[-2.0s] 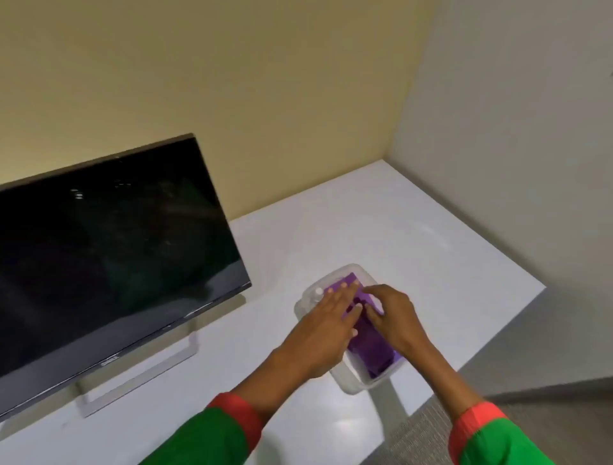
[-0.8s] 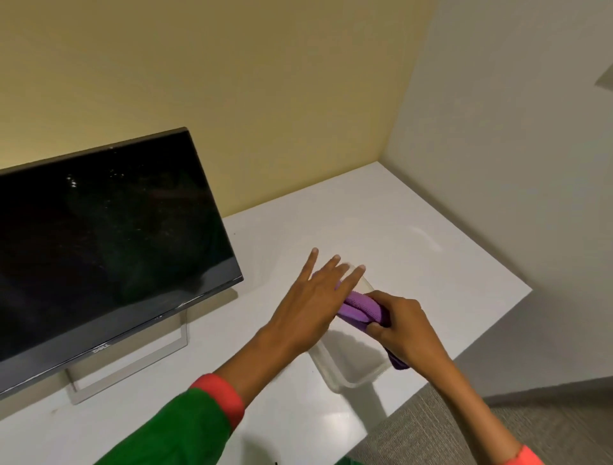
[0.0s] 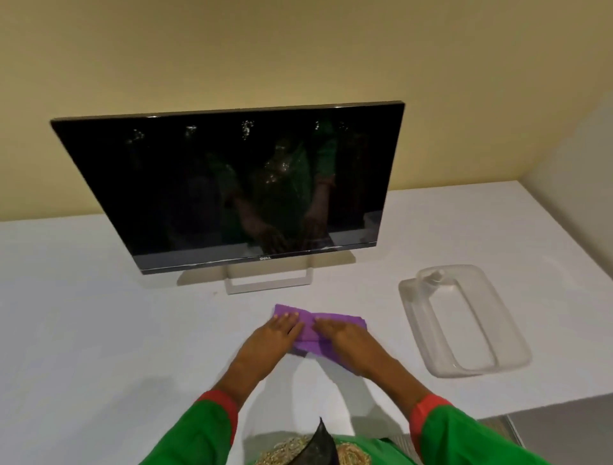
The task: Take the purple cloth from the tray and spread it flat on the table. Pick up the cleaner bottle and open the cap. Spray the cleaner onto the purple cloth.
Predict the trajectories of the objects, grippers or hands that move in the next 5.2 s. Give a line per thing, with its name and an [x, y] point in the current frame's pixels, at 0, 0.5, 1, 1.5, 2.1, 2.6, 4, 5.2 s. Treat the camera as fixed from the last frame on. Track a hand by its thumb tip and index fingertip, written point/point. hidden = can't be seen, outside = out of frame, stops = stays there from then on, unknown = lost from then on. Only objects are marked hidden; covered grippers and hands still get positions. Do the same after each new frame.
small white spray bottle: [430, 284] [430, 284] [430, 284] [433, 286] [359, 302] [309, 325] [314, 351] [310, 326]
small clear bottle cap: [438, 275] [438, 275] [438, 275] [438, 277] [350, 268] [284, 282] hidden hidden
left hand: [268, 384]/[291, 341] [290, 404]/[284, 337] [276, 358]/[267, 345] [266, 329]/[264, 300] [304, 284]/[300, 268] [289, 280]/[293, 271] [206, 308]/[209, 301] [227, 322]/[229, 318]
right hand: [323, 346]/[313, 330] [311, 384]/[322, 351] [444, 280]/[474, 260] [432, 284]/[435, 279] [346, 288]/[346, 283] [285, 296]/[278, 311] [294, 348]/[305, 339] [288, 318]/[282, 293]

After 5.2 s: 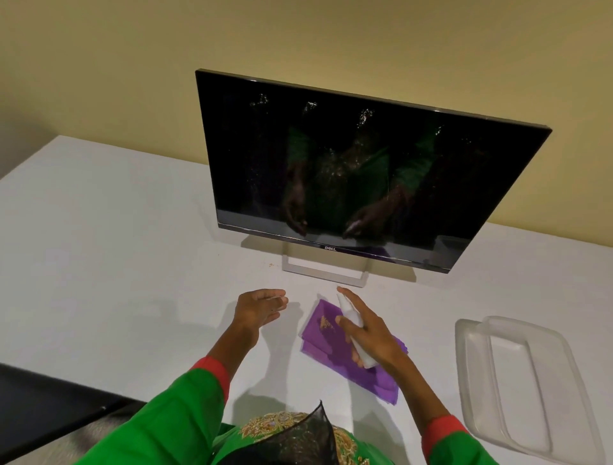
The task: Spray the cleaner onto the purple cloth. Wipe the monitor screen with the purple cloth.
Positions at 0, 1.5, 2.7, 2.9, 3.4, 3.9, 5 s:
purple cloth: [347, 351] [347, 351] [347, 351] [347, 351] [347, 351] [344, 352] [241, 140]
small white spray bottle: [356, 330] [382, 352] [450, 349] [450, 351] [450, 351] [450, 351] hidden
left hand: [281, 296]/[282, 293] [294, 295]/[290, 289] [411, 330]/[416, 322] [408, 326]/[412, 316] [349, 301]/[359, 288] [233, 227]/[240, 215] [178, 79]/[204, 52]
right hand: [339, 314]/[339, 288] [359, 317]/[377, 290] [432, 342]/[474, 309] [430, 342]/[474, 310] [389, 299]/[385, 279] [332, 332]/[343, 331] [221, 131]/[216, 101]

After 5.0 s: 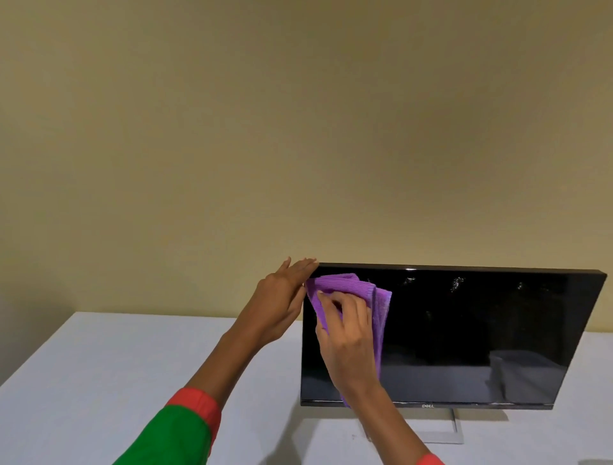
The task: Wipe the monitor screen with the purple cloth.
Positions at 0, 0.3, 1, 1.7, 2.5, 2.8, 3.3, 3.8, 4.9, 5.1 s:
purple cloth: [352, 321] [346, 325] [351, 323] [371, 326] [370, 336] [380, 306] [354, 320] [386, 350] [483, 322] [478, 343]
left hand: [298, 280]/[318, 254] [295, 283]/[316, 259] [299, 285]/[315, 261] [286, 281]/[314, 257] [287, 276]/[317, 255] [288, 273]/[317, 252] [288, 274]/[316, 257] [313, 277]/[320, 263] [383, 278]/[380, 259] [402, 277]/[399, 258]
right hand: [328, 314]/[325, 290] [307, 332]/[321, 288] [318, 321]/[337, 281] [356, 335]/[344, 293] [363, 339]/[330, 304] [379, 312]/[352, 271] [348, 321]/[322, 289] [379, 358]/[355, 321] [479, 330]/[481, 282] [473, 347]/[465, 299]

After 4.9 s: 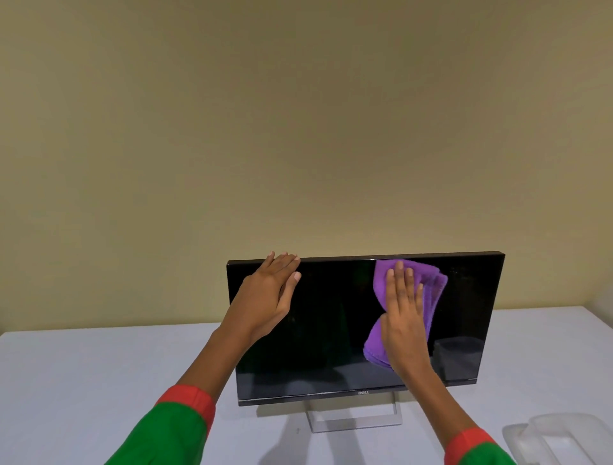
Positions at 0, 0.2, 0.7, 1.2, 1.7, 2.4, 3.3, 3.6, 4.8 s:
purple cloth: [404, 309] [400, 328] [453, 311] [457, 300] [458, 308] [439, 334] [432, 325] [381, 354] [409, 343]
left hand: [297, 274]/[301, 256] [317, 272]/[319, 253] [359, 270]/[360, 253] [366, 266]/[368, 253] [364, 266]/[370, 253] [336, 277]/[342, 257] [259, 282]/[268, 258] [250, 281]/[261, 260] [236, 284]/[251, 258]
right hand: [400, 316]/[398, 271] [395, 333]/[385, 289] [448, 316]/[450, 272] [456, 304]/[459, 261] [448, 312]/[465, 267] [436, 320]/[464, 290] [430, 317]/[458, 287] [370, 346]/[395, 314] [400, 341]/[412, 302]

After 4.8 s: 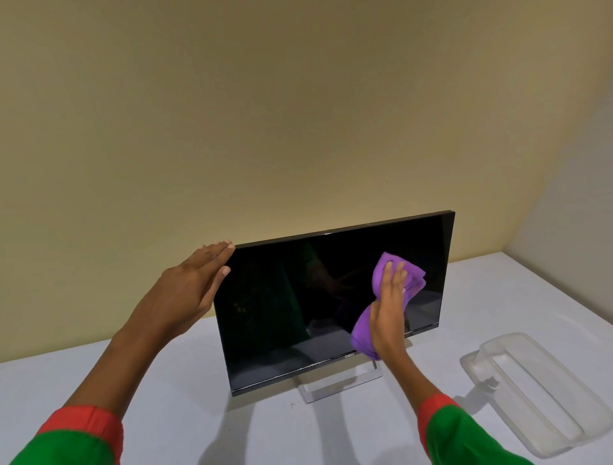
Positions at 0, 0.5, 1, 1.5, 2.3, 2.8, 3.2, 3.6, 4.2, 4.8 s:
purple cloth: [387, 301] [341, 282] [296, 295] [279, 312] [274, 326] [294, 336] [304, 309] [328, 335] [366, 332] [387, 333]
left hand: [223, 270]/[231, 243] [210, 268]/[222, 243] [206, 270]/[217, 245] [206, 271]/[219, 247] [199, 266]/[214, 248] [197, 266]/[212, 249] [202, 268]/[214, 248] [213, 266]/[220, 245] [258, 261]/[260, 239] [285, 253]/[285, 234]
right hand: [378, 302]/[386, 265] [345, 300]/[321, 254] [293, 307]/[260, 287] [266, 333]/[234, 318] [260, 350]/[225, 337] [287, 355]/[249, 345] [304, 322]/[269, 310] [329, 347]/[289, 336] [348, 347]/[348, 306] [377, 331]/[387, 299]

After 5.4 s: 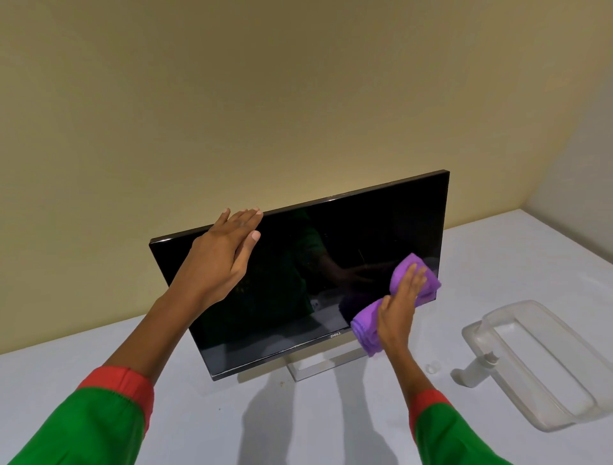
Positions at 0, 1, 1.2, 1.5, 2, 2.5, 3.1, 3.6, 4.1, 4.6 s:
purple cloth: [396, 302] [399, 278] [418, 277] [394, 320] [408, 299] [392, 293] [369, 312] [372, 328] [373, 301] [345, 325]
left hand: [255, 234]/[261, 210] [266, 230]/[271, 208] [266, 232]/[272, 208] [264, 233]/[271, 208] [264, 232]/[271, 209] [263, 233]/[271, 208] [264, 232]/[272, 207] [237, 246]/[254, 215] [202, 250]/[218, 214] [199, 250]/[217, 214]
right hand: [389, 296]/[410, 266] [395, 271]/[408, 237] [417, 270]/[438, 242] [400, 304]/[425, 286] [413, 287]/[439, 268] [397, 278]/[420, 255] [375, 294]/[402, 275] [375, 311]/[404, 293] [378, 286]/[405, 263] [348, 315]/[376, 290]

